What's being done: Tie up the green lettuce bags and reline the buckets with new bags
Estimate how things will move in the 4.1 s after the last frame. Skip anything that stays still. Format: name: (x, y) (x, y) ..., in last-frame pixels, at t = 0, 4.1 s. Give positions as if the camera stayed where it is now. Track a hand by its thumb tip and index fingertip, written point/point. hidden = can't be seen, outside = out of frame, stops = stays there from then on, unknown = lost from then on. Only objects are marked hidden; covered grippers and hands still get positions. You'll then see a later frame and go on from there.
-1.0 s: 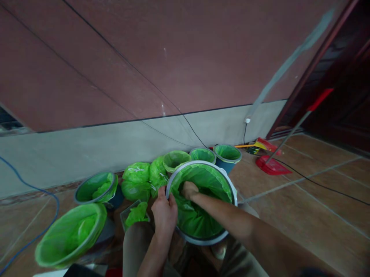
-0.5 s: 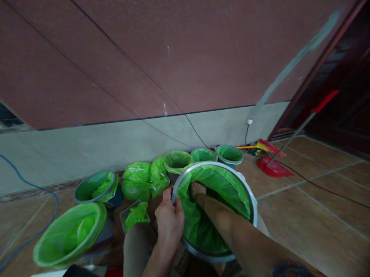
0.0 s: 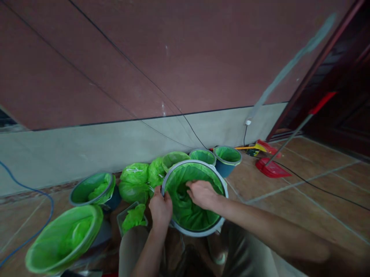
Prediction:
bucket with green bag of lettuce: (67, 239) (70, 232)
left hand: (164, 193)/(163, 189) (13, 254)/(12, 258)
right hand: (190, 191)/(190, 186) (94, 212)/(94, 213)

